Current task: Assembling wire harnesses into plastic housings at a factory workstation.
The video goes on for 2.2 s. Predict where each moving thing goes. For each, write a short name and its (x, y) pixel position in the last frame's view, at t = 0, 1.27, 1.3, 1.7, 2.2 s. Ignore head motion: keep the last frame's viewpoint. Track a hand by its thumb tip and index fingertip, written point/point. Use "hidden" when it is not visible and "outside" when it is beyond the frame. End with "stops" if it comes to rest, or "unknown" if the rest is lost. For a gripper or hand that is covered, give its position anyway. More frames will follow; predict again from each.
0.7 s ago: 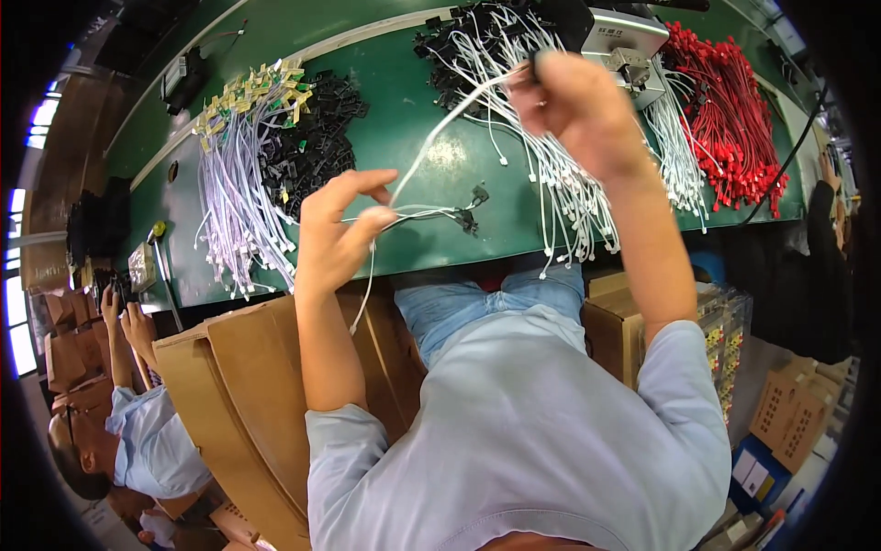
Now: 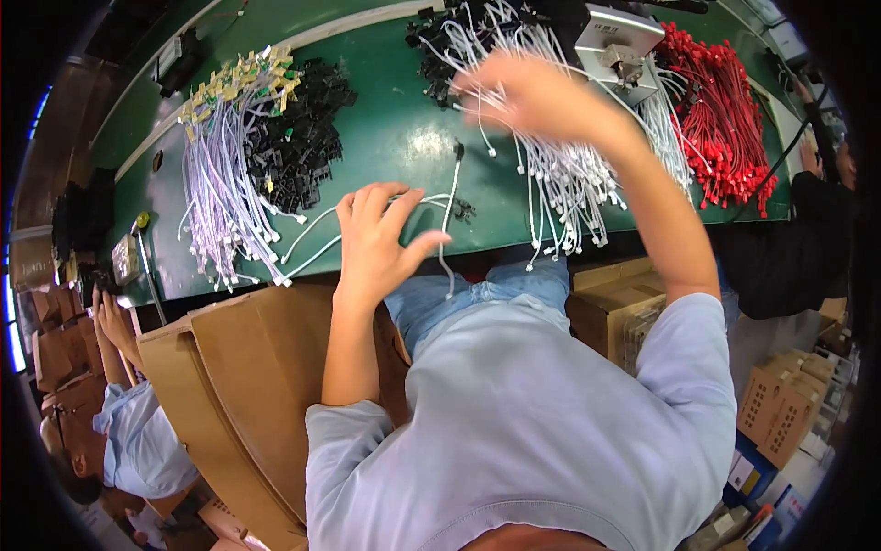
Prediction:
white cable with black connector: (446, 220) (363, 173) stops
left hand: (441, 233)/(422, 194) (349, 155)/(346, 148) (347, 146)/(346, 138) (343, 99)/(376, 71) (386, 123)/(384, 97)
right hand: (483, 102)/(469, 76) (439, 188)/(423, 164) (438, 188)/(422, 163) (473, 184)/(463, 155) (468, 173)/(451, 155)

